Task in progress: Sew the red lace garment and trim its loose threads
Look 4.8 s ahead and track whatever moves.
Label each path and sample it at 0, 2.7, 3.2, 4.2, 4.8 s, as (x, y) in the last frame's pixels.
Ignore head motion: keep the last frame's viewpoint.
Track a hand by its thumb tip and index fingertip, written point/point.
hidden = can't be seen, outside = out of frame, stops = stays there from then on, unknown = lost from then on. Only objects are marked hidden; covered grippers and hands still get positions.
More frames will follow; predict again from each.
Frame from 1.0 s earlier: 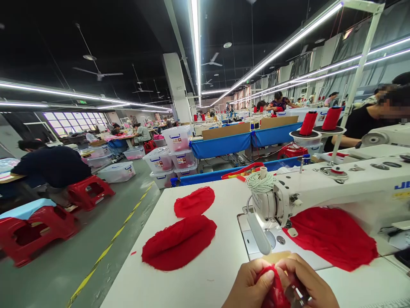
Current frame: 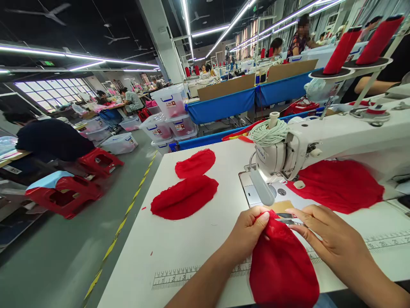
red lace fabric piece: (281, 264) (272, 233) (272, 234) (271, 239) (281, 253)
red-handled thread snips: (291, 220) (348, 219) stops
left hand: (275, 211)/(275, 224) (270, 215)/(257, 221) (262, 202)/(254, 215) (265, 206)/(257, 218) (270, 205)/(260, 217)
right hand: (295, 226)/(286, 214) (279, 223)/(266, 216) (277, 215)/(271, 221) (276, 215)/(271, 221) (277, 214)/(270, 215)

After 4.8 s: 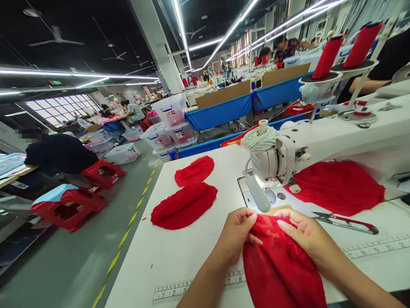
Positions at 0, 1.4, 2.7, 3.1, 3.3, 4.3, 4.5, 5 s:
red lace fabric piece: (281, 264) (288, 273) (279, 274) (278, 276) (284, 276) (267, 254) stops
red-handled thread snips: (346, 222) (344, 234) (284, 238) (283, 236) (280, 229) (284, 241) (285, 244) (291, 240)
left hand: (266, 214)/(258, 226) (272, 219)/(269, 226) (270, 217)/(271, 227) (274, 220)/(274, 232) (275, 220)/(274, 233) (278, 231)/(272, 232) (280, 235)/(274, 233) (279, 234)/(274, 235)
right hand: (275, 222)/(269, 223) (338, 244)/(335, 238) (279, 240)/(276, 254) (278, 237)/(279, 254) (282, 230)/(281, 251) unknown

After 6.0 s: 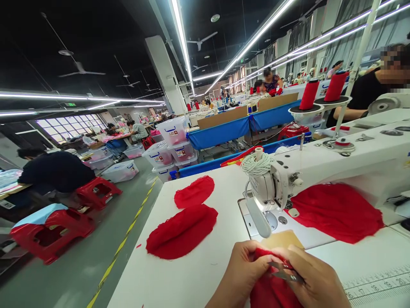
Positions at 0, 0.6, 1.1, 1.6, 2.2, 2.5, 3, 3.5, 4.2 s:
red lace fabric piece: (272, 287) (272, 287) (272, 287) (272, 286) (273, 287) (273, 288) (275, 287) outside outside
red-handled thread snips: (290, 273) (294, 272) (294, 273) (294, 272) (294, 271) (291, 270) (289, 266) (301, 260) (288, 265)
left hand: (281, 261)/(277, 261) (279, 259)/(276, 261) (277, 257)/(273, 261) (278, 256)/(274, 261) (278, 255)/(274, 260) (281, 259)/(278, 261) (280, 257)/(275, 261) (277, 251)/(273, 257) (282, 252)/(285, 257)
right hand: (283, 261)/(276, 261) (286, 261)/(274, 257) (284, 261)/(274, 258) (286, 262)/(274, 255) (285, 261)/(271, 250) (283, 259)/(272, 257) (282, 257)/(274, 257) (284, 250)/(279, 254) (286, 258)/(278, 262)

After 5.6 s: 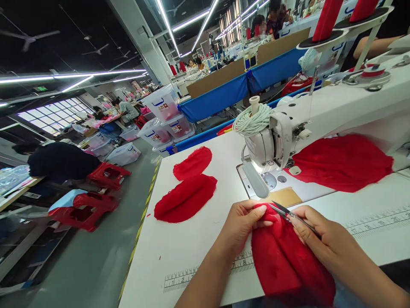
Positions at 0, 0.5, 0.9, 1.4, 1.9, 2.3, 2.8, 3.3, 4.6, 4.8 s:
red-handled thread snips: (295, 218) (290, 216) (300, 208) (292, 212) (298, 220) (311, 211) (297, 210) (293, 208) (294, 204) (289, 210)
left hand: (273, 206)/(275, 211) (275, 207)/(275, 213) (276, 208)/(274, 215) (281, 215)/(283, 215) (279, 217)/(277, 222) (278, 214)/(273, 212) (275, 220)/(266, 209) (275, 220)/(267, 209) unknown
right hand: (290, 216)/(287, 226) (288, 213)/(289, 228) (297, 206)/(294, 215) (271, 210)/(272, 210) (280, 208)/(285, 224) (285, 207)/(280, 205) (274, 204)/(283, 214) (274, 203)/(280, 213) (275, 201)/(280, 208) (274, 207)/(275, 220)

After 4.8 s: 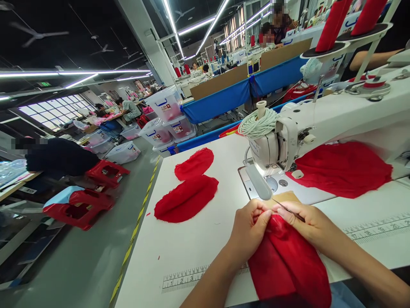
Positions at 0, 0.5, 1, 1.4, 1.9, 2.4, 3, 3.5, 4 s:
red lace fabric piece: (288, 262) (288, 262) (287, 261) (286, 263) (285, 265) (285, 265) (272, 260) (274, 267) (273, 267)
red-handled thread snips: (291, 213) (292, 216) (289, 217) (291, 216) (289, 219) (287, 228) (284, 240) (276, 227) (264, 218)
left hand: (272, 211)/(270, 218) (263, 198)/(267, 215) (269, 201)/(264, 215) (277, 217)/(271, 217) (268, 205)/(264, 220) (266, 201)/(262, 217) (257, 196)/(255, 208) (245, 191)/(243, 202) (238, 191)/(238, 200)
right hand: (276, 209)/(276, 223) (275, 214)/(279, 219) (277, 216)/(280, 220) (283, 216)/(280, 217) (285, 218)/(280, 218) unknown

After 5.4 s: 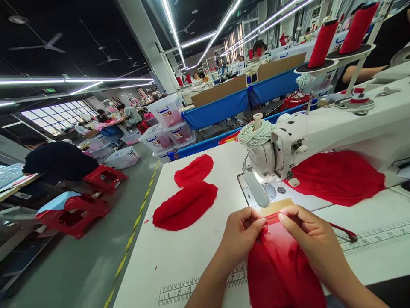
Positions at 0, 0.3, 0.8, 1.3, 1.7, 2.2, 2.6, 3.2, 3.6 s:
red lace fabric piece: (282, 267) (279, 266) (279, 260) (273, 262) stops
red-handled thread snips: (334, 229) (334, 229) (334, 229) (321, 224) (314, 227) (284, 229) stops
left hand: (270, 219)/(265, 228) (269, 215)/(266, 225) (267, 214)/(257, 221) (261, 215)/(259, 219) (262, 216)/(263, 222) (272, 216)/(268, 221) (271, 215)/(268, 220) (271, 216)/(266, 223) (271, 216)/(266, 223)
right hand: (279, 214)/(279, 224) (276, 214)/(274, 220) (286, 208)/(285, 213) (320, 225)/(317, 215) (308, 229)/(311, 237) (283, 234)/(290, 248) (283, 232)/(286, 245) (283, 231)/(284, 243) (282, 232)/(287, 246)

